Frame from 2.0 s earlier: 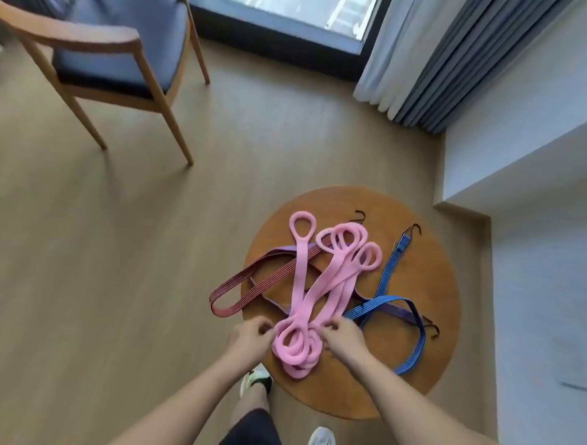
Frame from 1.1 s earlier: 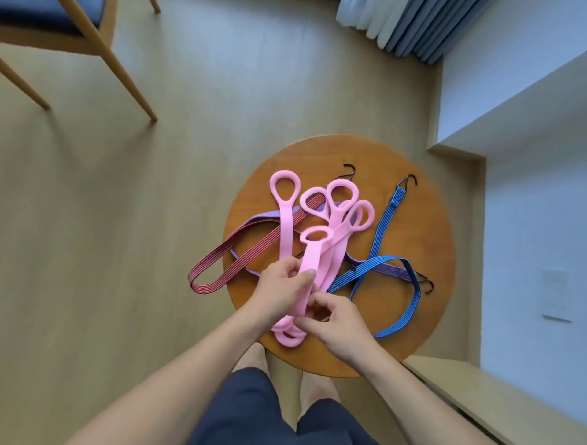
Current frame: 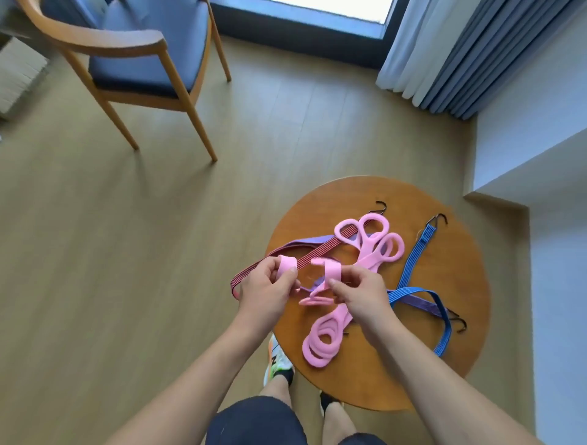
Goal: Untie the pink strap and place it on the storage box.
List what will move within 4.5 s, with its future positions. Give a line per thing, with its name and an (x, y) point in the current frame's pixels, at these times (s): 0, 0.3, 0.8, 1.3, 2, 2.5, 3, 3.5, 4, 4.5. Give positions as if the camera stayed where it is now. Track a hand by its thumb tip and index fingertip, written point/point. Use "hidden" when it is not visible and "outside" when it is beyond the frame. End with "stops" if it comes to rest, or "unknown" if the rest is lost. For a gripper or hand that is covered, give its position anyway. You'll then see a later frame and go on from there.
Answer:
pink figure-eight strap: (287, 266) (310, 256) (506, 130) outside outside outside outside outside outside outside
pink figure-eight strap: (330, 273) (362, 269) outside outside outside outside outside outside stops
left hand: (290, 269)/(293, 275) (313, 261)/(320, 244) outside outside unknown
right hand: (331, 282)/(327, 278) (363, 276)/(364, 264) outside unknown

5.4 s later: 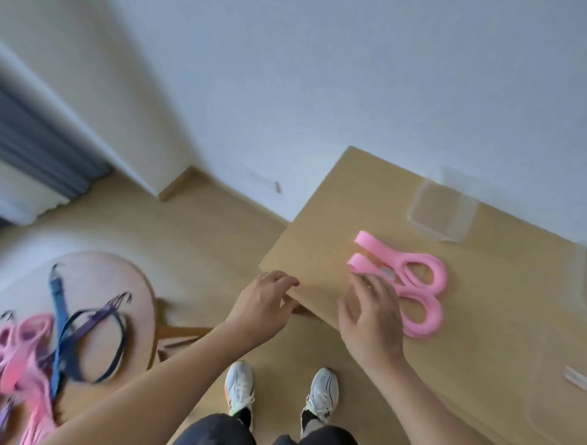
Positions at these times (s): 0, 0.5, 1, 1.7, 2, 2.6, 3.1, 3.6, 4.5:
left hand: (293, 300)/(294, 282) (76, 434)/(72, 408) outside outside outside outside outside outside outside
right hand: (344, 305)/(352, 277) (146, 401)/(144, 356) outside (7, 414)/(13, 412) outside outside/(0, 396) outside/(5, 404) outside outside

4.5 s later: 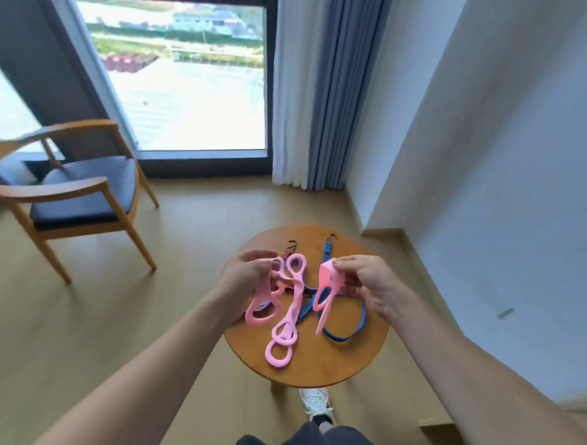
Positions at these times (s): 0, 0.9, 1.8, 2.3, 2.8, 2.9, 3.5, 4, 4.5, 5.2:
pink figure-eight strap: (263, 292) outside outside outside outside outside hidden hidden hidden outside
pink figure-eight strap: (328, 280) outside outside outside outside stops
left hand: (268, 272)/(277, 257) outside outside outside outside outside unknown
right hand: (331, 266)/(329, 266) outside outside outside outside outside unknown

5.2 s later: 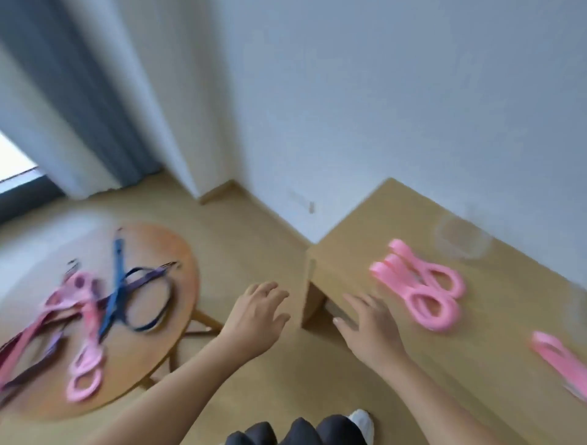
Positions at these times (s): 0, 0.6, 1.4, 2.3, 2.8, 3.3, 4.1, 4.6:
pink figure-eight strap: hidden (20, 333) (41, 317) (4, 315) outside outside outside (270, 284)
pink figure-eight strap: hidden (85, 310) (85, 310) (85, 310) (67, 327) outside (92, 278) (294, 301)
left hand: (288, 311)/(288, 289) (33, 398)/(24, 386) (36, 358)/(35, 361) (35, 326)/(33, 328) outside outside outside (309, 322)/(315, 273)
right hand: (335, 320)/(341, 295) (95, 363)/(99, 332) (72, 324)/(69, 328) (72, 306)/(67, 305) (65, 323)/(64, 326) outside (82, 258)/(92, 239) (293, 267)/(298, 246)

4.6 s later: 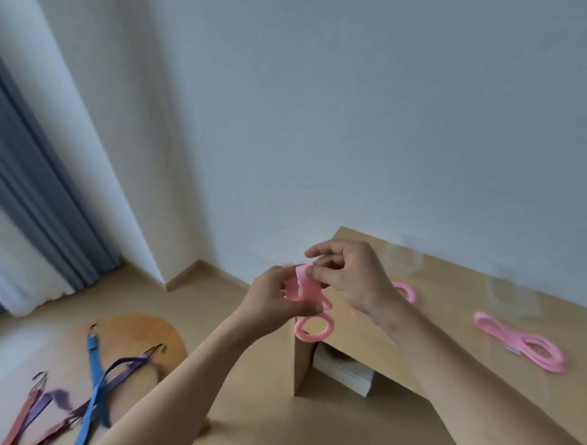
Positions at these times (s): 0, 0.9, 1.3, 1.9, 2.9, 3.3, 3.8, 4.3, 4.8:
pink figure-eight strap: (292, 286) (469, 343) (487, 337) (551, 328) (572, 312) (574, 332) (553, 332) (544, 359) (545, 367)
pink figure-eight strap: (310, 294) (511, 338) (546, 343) (562, 338) stops
left hand: (323, 308)/(317, 279) (489, 328)/(478, 332) (490, 341)/(486, 321) (555, 321)/(564, 316) (570, 297)/outside (576, 306)/outside (552, 297)/(552, 285) (500, 339)/(487, 335) (409, 364)/(398, 348)
right hand: (305, 271)/(306, 256) (529, 369)/(527, 349) (569, 357)/(555, 335) (522, 352)/(511, 336) outside (566, 376)/(571, 360) (552, 381)/(544, 381) outside (467, 356)/(464, 332)

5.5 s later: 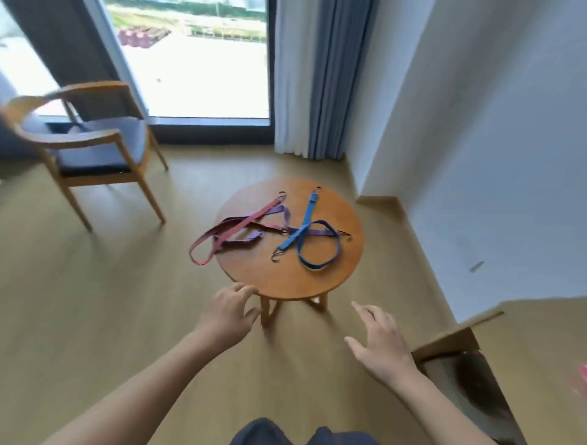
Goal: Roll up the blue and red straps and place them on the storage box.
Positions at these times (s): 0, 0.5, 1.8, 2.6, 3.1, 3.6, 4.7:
blue striped strap with hooks: (305, 228) (305, 228) (314, 221) (301, 173) (286, 190) (280, 181) (281, 167)
left hand: (259, 308)/(256, 292) (246, 258)/(242, 250) (293, 227)/(296, 228) (292, 142)/(299, 136) (268, 159)/(275, 175) (295, 162)/(293, 171) (288, 129)/(274, 127)
right hand: (346, 335)/(354, 299) (309, 261)/(315, 240) (318, 202)/(313, 201) (305, 146)/(296, 150) (274, 149)/(271, 156) (301, 145)/(302, 145) (261, 173)/(265, 165)

